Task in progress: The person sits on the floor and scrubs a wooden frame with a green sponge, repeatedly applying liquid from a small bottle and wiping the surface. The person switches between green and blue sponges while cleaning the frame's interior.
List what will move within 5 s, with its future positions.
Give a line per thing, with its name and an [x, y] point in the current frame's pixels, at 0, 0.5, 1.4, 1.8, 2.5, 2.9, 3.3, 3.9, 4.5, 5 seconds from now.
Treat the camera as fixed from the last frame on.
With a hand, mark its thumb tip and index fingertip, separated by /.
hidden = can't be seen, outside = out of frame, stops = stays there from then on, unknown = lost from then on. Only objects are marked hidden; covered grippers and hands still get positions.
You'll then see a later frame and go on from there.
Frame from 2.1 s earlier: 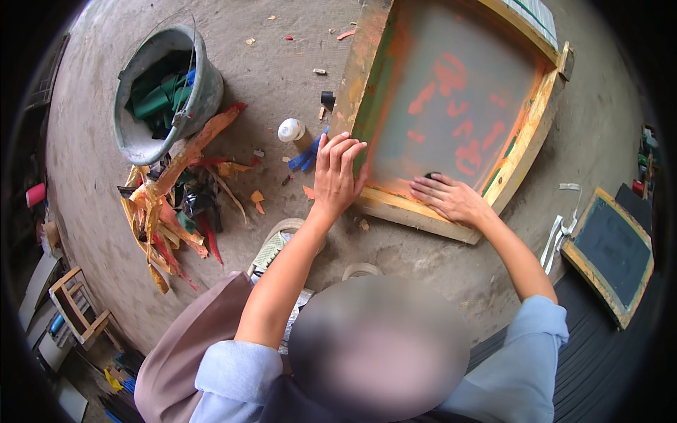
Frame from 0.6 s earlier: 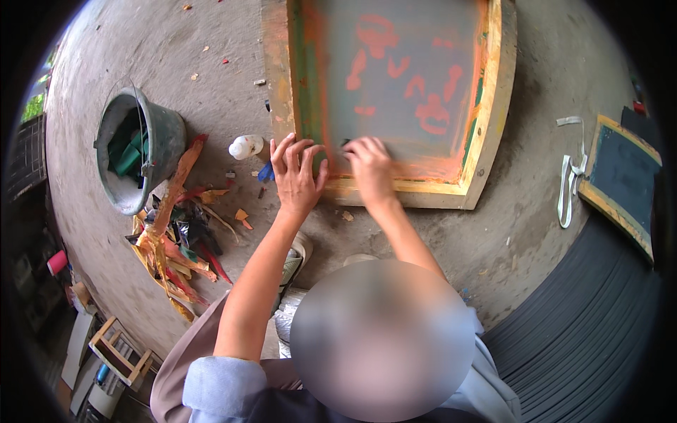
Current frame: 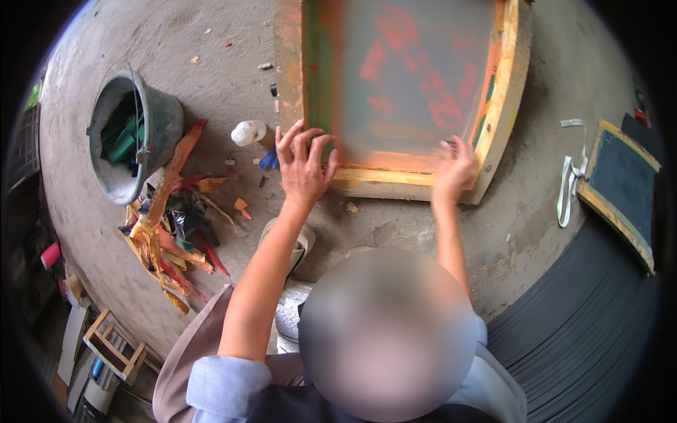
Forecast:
dark green stained wiping cloth: [400, 137] [433, 140] [434, 158] [460, 145] [443, 157] [349, 150] [353, 148] [390, 148] [453, 146] [349, 194]
left hand: [328, 151]/[326, 139] [327, 151]/[325, 142] [327, 151]/[326, 145] [330, 151]/[325, 148] [329, 153]/[327, 148] [328, 152]/[326, 145] [324, 157]/[331, 146] [319, 159]/[326, 149] [311, 169]/[312, 146] [315, 170]/[310, 161]
right hand: [431, 147]/[431, 139] [440, 150]/[439, 144] [445, 156]/[442, 152] [444, 154]/[439, 148] [446, 164]/[444, 157] [365, 158]/[357, 153] [371, 161]/[365, 152] [399, 160]/[392, 152] [453, 153]/[451, 147] [365, 186]/[361, 177]

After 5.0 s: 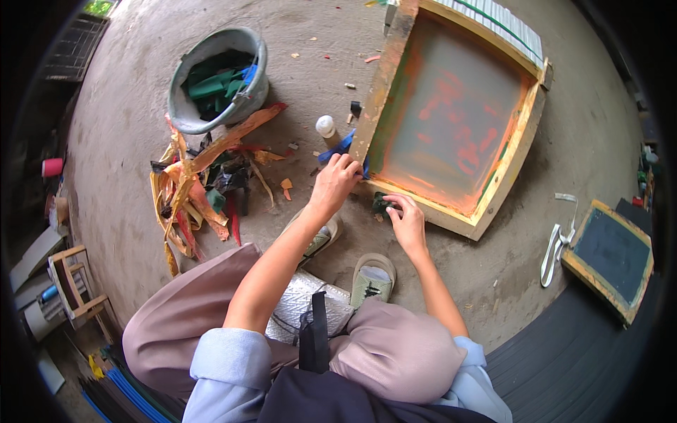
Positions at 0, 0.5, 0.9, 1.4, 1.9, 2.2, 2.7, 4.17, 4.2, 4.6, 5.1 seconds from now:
dark green stained wiping cloth: [382, 205] [375, 218] stops
blue wiping cloth: [364, 168] [405, 181] [415, 166] [430, 173] [406, 154] [445, 171] [461, 165] [438, 164] [424, 162] [443, 186] [455, 196]
left hand: [361, 179]/[360, 170] [394, 170]/[389, 161] [371, 155]/[370, 144] [375, 161]/[369, 148] [380, 162]/[370, 146] [378, 167]/[368, 151] [364, 158]/[368, 148] [362, 151]/[364, 138] stops
right hand: [395, 203]/[394, 196] [416, 177]/[415, 173] [423, 190]/[413, 167] [438, 188]/[425, 169] [418, 177]/[410, 154] [443, 195]/[439, 170] [448, 188]/[454, 165] [425, 182]/[441, 170] [411, 181]/[423, 165] [412, 194]/[429, 185] [445, 209]/[455, 202]

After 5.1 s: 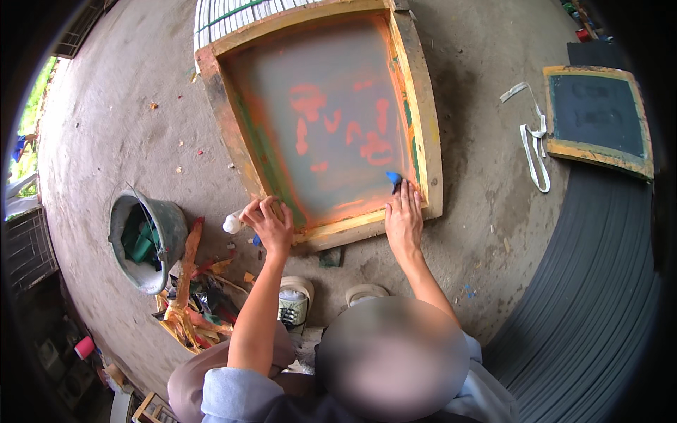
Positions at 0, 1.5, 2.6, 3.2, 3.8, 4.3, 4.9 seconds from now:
dark green stained wiping cloth: [330, 258] hidden [345, 245] [325, 239] [206, 248] [173, 313] [179, 311]
blue wiping cloth: [396, 181] [367, 139] [286, 229] [297, 228] stops
left hand: [281, 206]/[272, 198] [283, 207]/[278, 199] [282, 225]/[280, 212] [299, 240]/[302, 215] [214, 248]/[210, 246] [175, 311]/[173, 318] [171, 258]/[161, 256]
right hand: [393, 201]/[400, 187] [368, 152]/[362, 148] [357, 229]/[366, 231] [327, 232]/[334, 224] [220, 248]/[226, 230] [180, 230]/[180, 229] [181, 225]/[180, 224]

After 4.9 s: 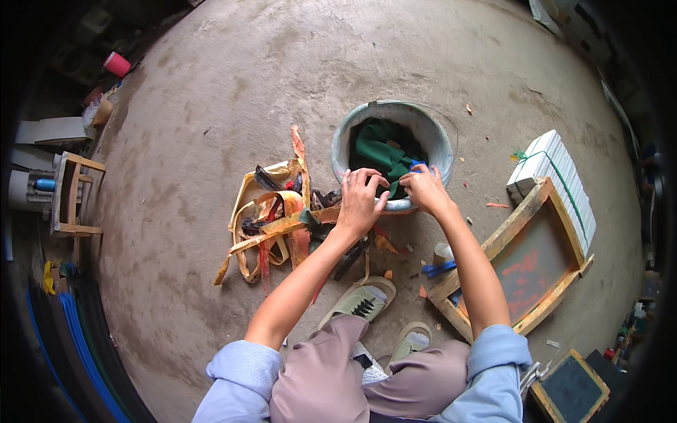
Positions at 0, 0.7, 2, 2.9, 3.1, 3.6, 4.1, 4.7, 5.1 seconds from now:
green wiping cloth: [400, 184] [500, 286] [507, 286] [504, 279] [492, 269] [498, 274] [483, 283] [540, 265] [540, 275]
small bottle with white cap: [442, 254] hidden [504, 279] [487, 261] [454, 244] stops
left hand: [383, 195]/[382, 183] [490, 271]/[494, 249] [498, 288]/[508, 273] [485, 271]/[496, 256] [458, 251]/[464, 237] [459, 253]/[471, 233] [484, 249]/[501, 231] [484, 252]/[500, 237] [483, 253]/[498, 238]
right hand: [405, 189]/[401, 185] [502, 287]/[508, 279] [513, 288]/[510, 279] [511, 283]/[507, 276] [500, 273]/[496, 266] [506, 279]/[504, 272] [472, 294]/[492, 282] [515, 271]/[531, 267] [518, 278]/[532, 271]

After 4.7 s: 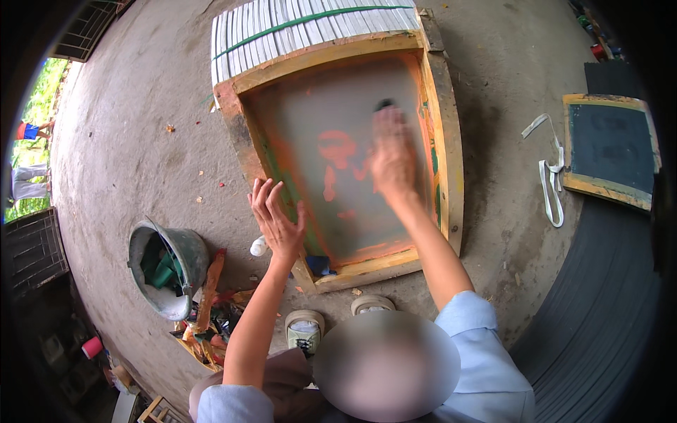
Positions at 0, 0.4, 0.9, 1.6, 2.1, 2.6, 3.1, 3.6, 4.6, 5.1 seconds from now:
blue wiping cloth: [319, 265] [319, 265] [319, 265] [319, 265] [319, 265] [319, 265] [319, 265] [319, 265] [324, 265] [382, 170]
green wiping cloth: [385, 107] [401, 111] [400, 106] [407, 124] [373, 156] [341, 127] [342, 133] [398, 103] [374, 224] [374, 224]
left hand: [297, 202]/[278, 182] [296, 206]/[277, 187] [296, 206]/[277, 187] [296, 205]/[279, 187] [290, 203]/[276, 186] [291, 207]/[278, 189] [292, 207]/[283, 191] [295, 203]/[294, 197] [311, 255]/[309, 247] [308, 215]/[300, 207]
right hand: [365, 155]/[375, 124] [383, 150]/[386, 123] [379, 155]/[381, 128] [394, 164]/[403, 136] [371, 192]/[374, 163] [362, 154]/[355, 126] [362, 156]/[351, 131] [391, 142]/[391, 117] [362, 243]/[357, 235] [382, 162]/[383, 159]

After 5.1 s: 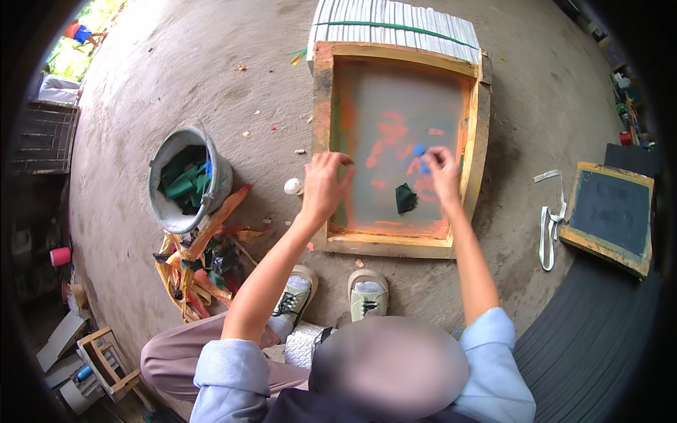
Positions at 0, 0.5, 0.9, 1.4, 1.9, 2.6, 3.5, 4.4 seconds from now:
blue wiping cloth: [421, 158] [423, 123] [390, 128] [438, 129] [455, 102] [433, 160] [429, 153] [448, 108]
left hand: [350, 174]/[346, 164] [336, 159]/[336, 152] stops
right hand: [421, 156]/[422, 154] [411, 152]/[426, 126] [402, 150]/[397, 125] [422, 157]/[427, 135] [430, 124]/[446, 106] [410, 177]/[434, 160] [405, 174]/[433, 157] [405, 136]/[434, 114]

